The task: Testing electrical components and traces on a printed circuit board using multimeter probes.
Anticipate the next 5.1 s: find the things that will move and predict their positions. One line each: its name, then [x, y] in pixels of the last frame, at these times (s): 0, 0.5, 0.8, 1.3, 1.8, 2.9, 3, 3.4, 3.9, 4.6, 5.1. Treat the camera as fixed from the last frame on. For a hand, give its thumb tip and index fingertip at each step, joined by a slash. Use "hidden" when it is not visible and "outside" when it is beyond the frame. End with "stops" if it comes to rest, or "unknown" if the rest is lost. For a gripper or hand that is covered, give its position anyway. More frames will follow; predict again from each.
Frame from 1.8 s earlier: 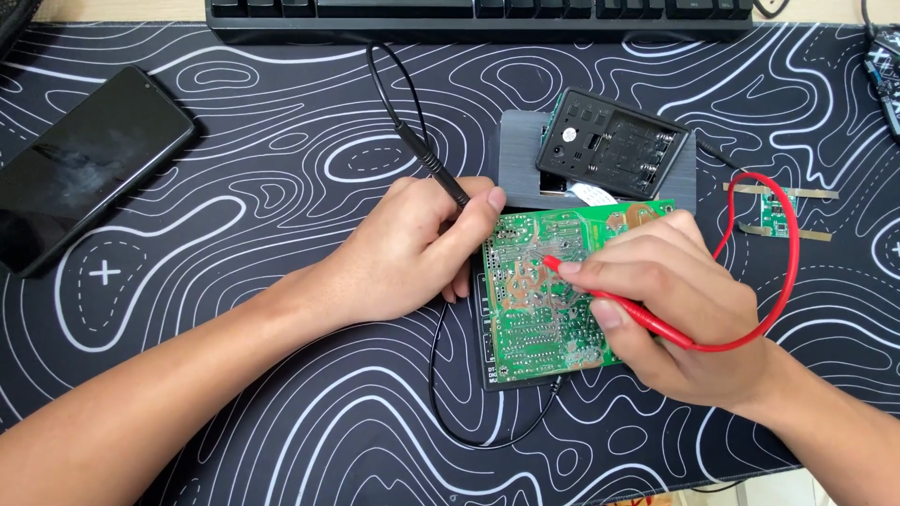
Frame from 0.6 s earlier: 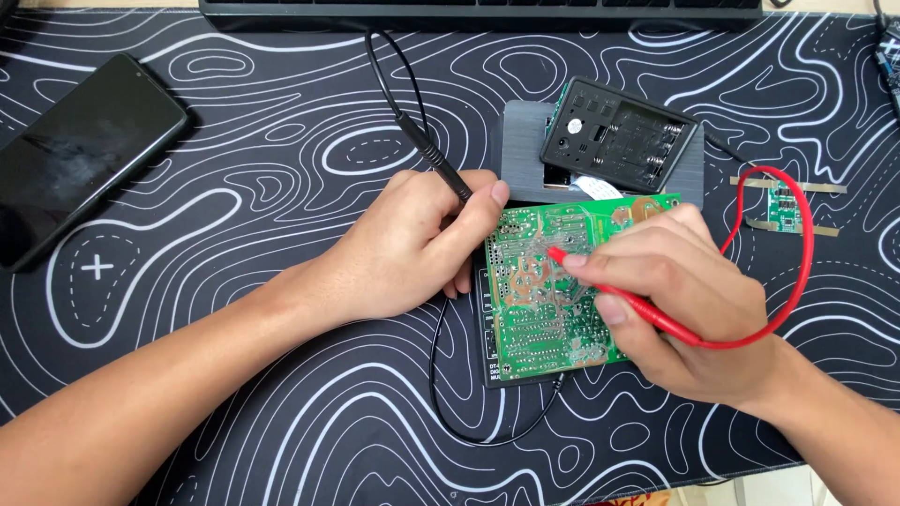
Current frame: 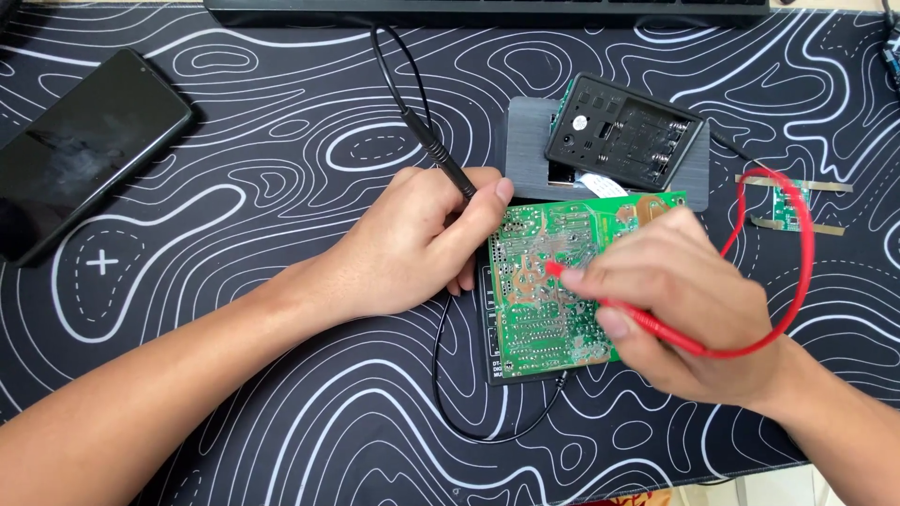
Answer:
red multimeter probe: [622, 306] [640, 301] [645, 298] [637, 296] [642, 291] [646, 300] [635, 292] [648, 300] [639, 295] [640, 293] [646, 297]
right hand: [603, 310]/[570, 290] [619, 295]/[594, 285] [621, 289]/[599, 285] [614, 289]/[589, 282] [622, 283]/[596, 273] [622, 292]/[598, 288] [614, 283]/[588, 273] [624, 292]/[602, 284] [618, 287]/[595, 280] [620, 282]/[599, 279] [624, 287]/[604, 280]

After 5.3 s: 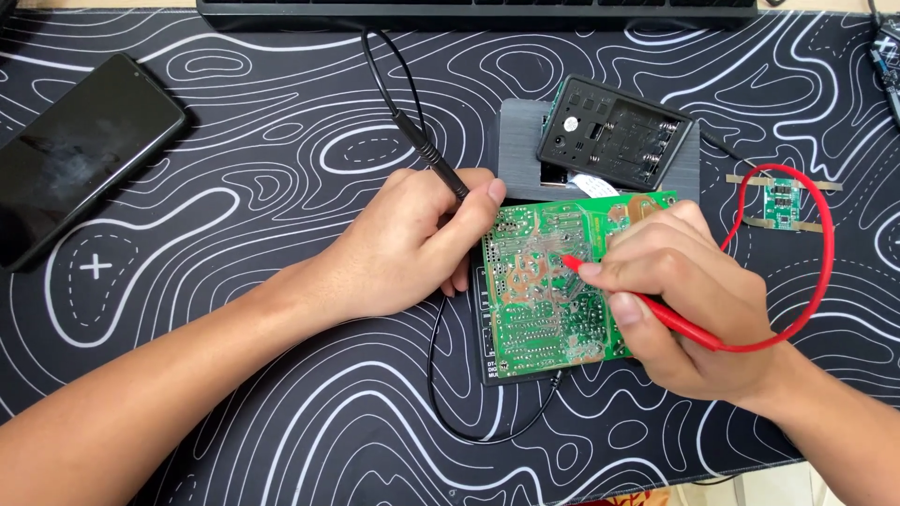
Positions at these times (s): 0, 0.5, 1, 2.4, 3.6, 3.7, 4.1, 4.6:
red multimeter probe: [640, 301] [631, 296] [631, 293] [630, 287] [646, 307] [641, 297] [621, 302] [622, 287]
right hand: [614, 292]/[596, 287] [610, 290]/[593, 286] [610, 287]/[588, 280] [609, 281]/[586, 272] [623, 300]/[594, 292] [618, 288]/[594, 281] [601, 300]/[571, 284] [604, 283]/[577, 271]

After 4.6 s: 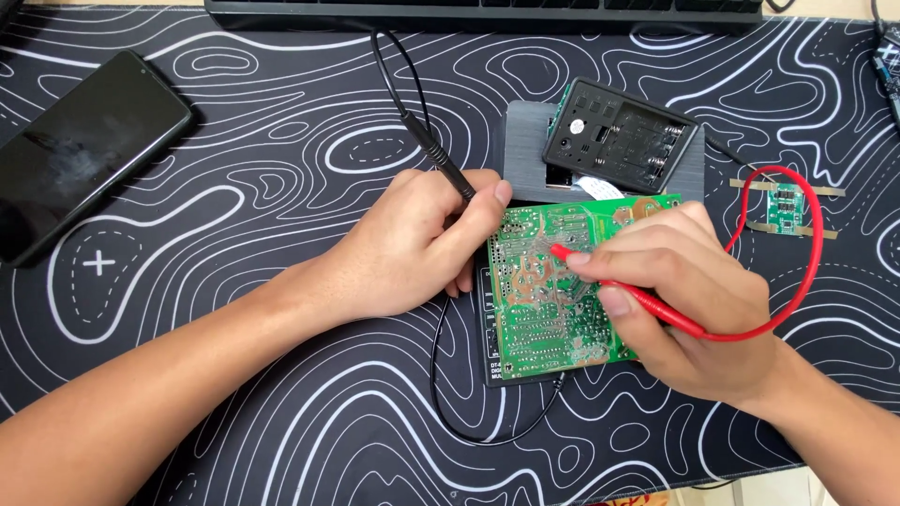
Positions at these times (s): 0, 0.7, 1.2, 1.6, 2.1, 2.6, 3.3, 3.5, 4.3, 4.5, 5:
red multimeter probe: [627, 290] [622, 306] [627, 294] [639, 303] [662, 295] [689, 281] [715, 253] [725, 242] [730, 246] [735, 234] [736, 242]
left hand: [507, 190]/[474, 248] [508, 189]/[475, 249] [509, 190]/[475, 248] [509, 189]/[474, 249] [509, 187]/[470, 251] [507, 186]/[474, 248] [508, 185]/[469, 247] [506, 186]/[470, 248] [507, 184]/[465, 251] stops
right hand: [610, 285]/[582, 273] [602, 304]/[571, 292] [610, 293]/[581, 277] [618, 300]/[588, 287] [643, 284]/[609, 280] [669, 269]/[633, 269] [702, 227]/[662, 235] [712, 214]/[671, 225] [715, 218]/[674, 235] [723, 202]/[680, 221] [722, 211]/[677, 232]

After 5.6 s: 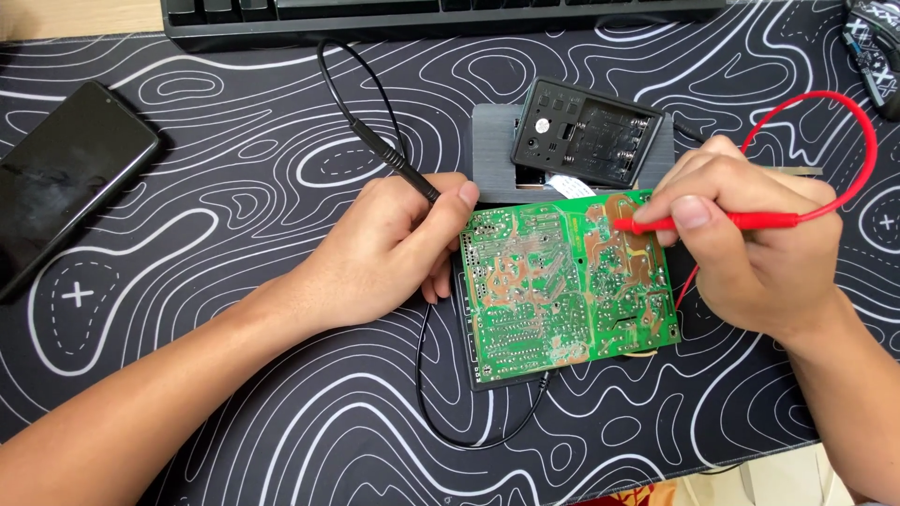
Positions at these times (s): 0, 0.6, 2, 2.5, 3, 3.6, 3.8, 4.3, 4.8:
red multimeter probe: [705, 222] [704, 219] [703, 221] [704, 227] [705, 222] [701, 223] [700, 228] [703, 243] [706, 247]
right hand: [684, 193]/[647, 217] [684, 187]/[648, 214] [679, 189]/[648, 218] [677, 193]/[645, 231] [683, 190]/[645, 223] [661, 200]/[649, 222] [649, 206]/[655, 225] [651, 224]/[647, 246] [653, 226]/[648, 251]

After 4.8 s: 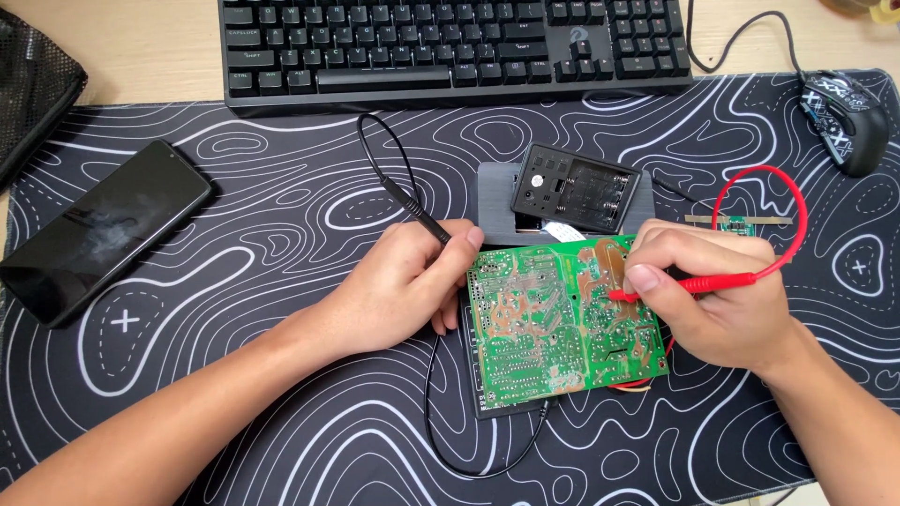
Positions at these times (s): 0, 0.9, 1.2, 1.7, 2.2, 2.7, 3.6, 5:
red multimeter probe: [682, 287] [688, 279] [691, 271] [690, 266] [675, 278] [650, 304] [616, 338] [621, 337]
left hand: [478, 235]/[443, 306] [478, 234]/[440, 305] [477, 234]/[443, 296] [479, 233]/[445, 300] [479, 234]/[443, 301] [478, 234]/[444, 299] [478, 234]/[446, 293] [482, 221]/[458, 285]
right hand: [635, 268]/[633, 291] [641, 259]/[644, 283] [647, 249]/[650, 279] [651, 245]/[648, 272] [632, 264]/[627, 280] [608, 297]/[601, 303] [578, 339]/[567, 332] [582, 338]/[574, 329]

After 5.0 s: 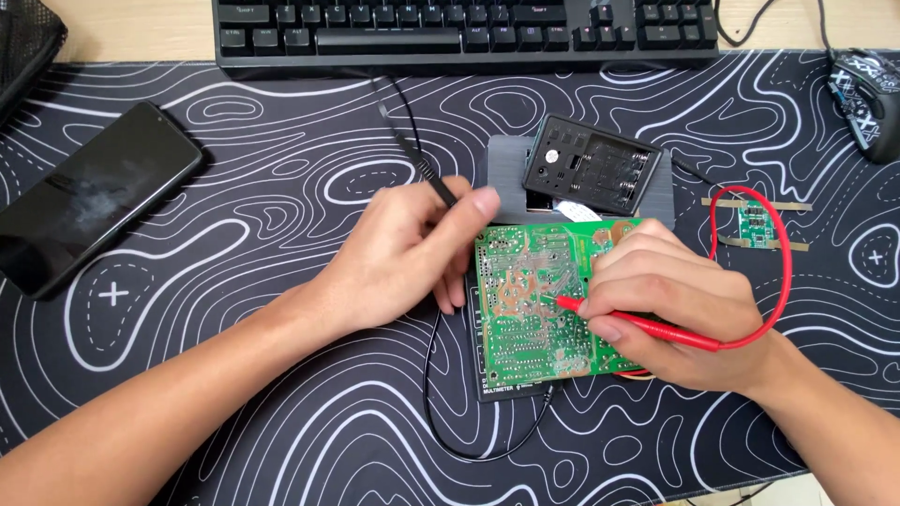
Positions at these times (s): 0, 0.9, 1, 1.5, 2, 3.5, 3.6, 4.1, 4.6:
red multimeter probe: [636, 323] [635, 321] [635, 321] [635, 320] [635, 319] [651, 300] [661, 291] [650, 281] [649, 282]
black multimeter probe: [433, 180] [451, 163] [451, 162] [453, 168] [433, 203] [424, 196] stops
left hand: [493, 197]/[466, 265] [484, 204]/[445, 240] [485, 204]/[445, 234] [484, 211]/[482, 219] [468, 236]/[477, 226] [477, 203]/[438, 281] [477, 203]/[436, 283] [475, 204]/[453, 270] [475, 205]/[458, 266]
right hand: [595, 323]/[586, 313] [596, 319]/[584, 312] [597, 319]/[585, 312] [597, 318]/[586, 311] [598, 315]/[586, 311] [618, 299]/[600, 288] [626, 287]/[607, 276] [617, 273]/[606, 263] [616, 273]/[603, 264]

